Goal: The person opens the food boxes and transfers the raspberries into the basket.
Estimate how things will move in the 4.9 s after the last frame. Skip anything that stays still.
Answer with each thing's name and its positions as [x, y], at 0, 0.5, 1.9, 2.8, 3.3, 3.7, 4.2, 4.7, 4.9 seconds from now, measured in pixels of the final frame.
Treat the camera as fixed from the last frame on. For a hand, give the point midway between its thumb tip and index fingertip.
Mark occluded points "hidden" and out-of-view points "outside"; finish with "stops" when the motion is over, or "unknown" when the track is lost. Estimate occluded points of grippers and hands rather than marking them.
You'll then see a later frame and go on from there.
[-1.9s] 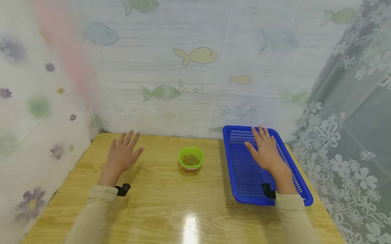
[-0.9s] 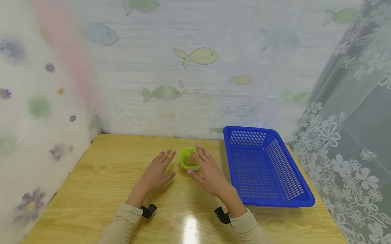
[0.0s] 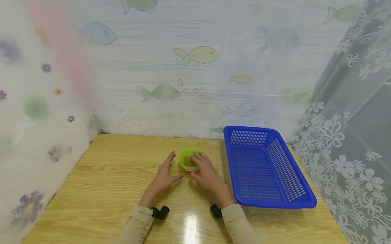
green plastic lid: [190, 159] [188, 161] [183, 167] [182, 167] [182, 166] [182, 166] [180, 162] [180, 160] [183, 158]
clear plastic food box: [190, 165] [188, 167] [182, 172] stops
left hand: [177, 162] [183, 162] [182, 167] stops
right hand: [189, 163] [186, 168] [182, 174] [178, 177] [178, 177] [177, 176] [176, 170] [178, 164] [181, 160]

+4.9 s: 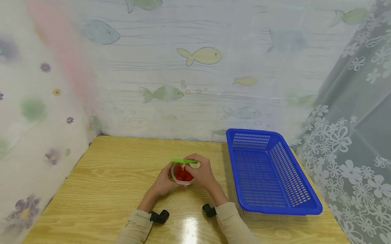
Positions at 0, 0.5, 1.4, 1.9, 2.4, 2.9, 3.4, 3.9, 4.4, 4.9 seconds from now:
green plastic lid: [185, 161] [193, 152] [201, 153] [197, 160] [197, 156] stops
right hand: [183, 163] [191, 150] [202, 151] [201, 154] [202, 152] [201, 151] [195, 147] [189, 154] [184, 165] [183, 168]

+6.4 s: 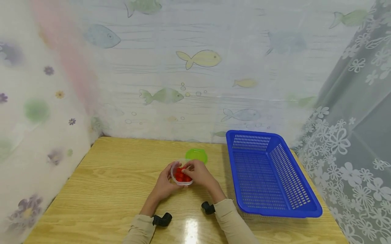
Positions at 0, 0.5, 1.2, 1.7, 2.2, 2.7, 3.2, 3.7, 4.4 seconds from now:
red raspberry: [183, 169] [183, 167] [183, 167] [187, 164] [194, 158] [196, 158] [218, 160] [248, 155] [267, 145]
right hand: [180, 170] [180, 168] [181, 168] [185, 164] [191, 159] [194, 159] [215, 160] [245, 155] [265, 146]

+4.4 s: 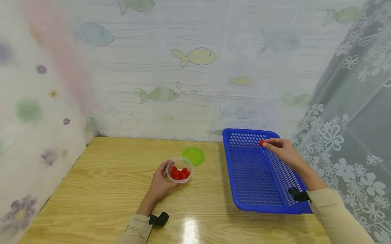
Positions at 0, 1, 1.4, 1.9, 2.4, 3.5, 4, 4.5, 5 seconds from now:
red raspberry: [262, 143] [264, 146] [263, 148] [264, 150] [265, 163] stops
right hand: [261, 144] [263, 147] [262, 148] [263, 151] [262, 149] [188, 162] [178, 168] [176, 172] [176, 171]

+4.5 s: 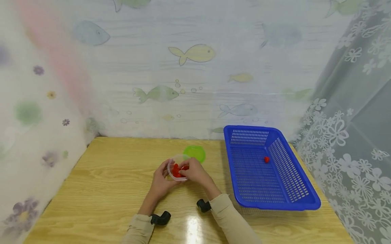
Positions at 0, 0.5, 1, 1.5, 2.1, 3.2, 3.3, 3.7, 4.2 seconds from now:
red raspberry: hidden [181, 167] [182, 162] [184, 159] [190, 157] [260, 132] [261, 133] [263, 135] [263, 140]
right hand: [177, 171] [177, 170] [181, 163] [183, 159] [190, 156] [257, 133] [258, 134] [261, 135] [261, 139]

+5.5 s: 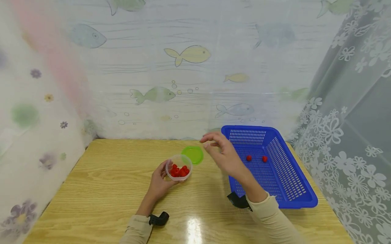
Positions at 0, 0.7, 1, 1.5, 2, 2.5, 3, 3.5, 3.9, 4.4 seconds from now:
red raspberry: hidden hidden hidden hidden hidden [177, 168] [177, 167] [180, 163] [183, 160] [185, 157]
right hand: [200, 145] [176, 168] [173, 174] [174, 174] [174, 172] [174, 170] [174, 169] [178, 164] [180, 161] [182, 158]

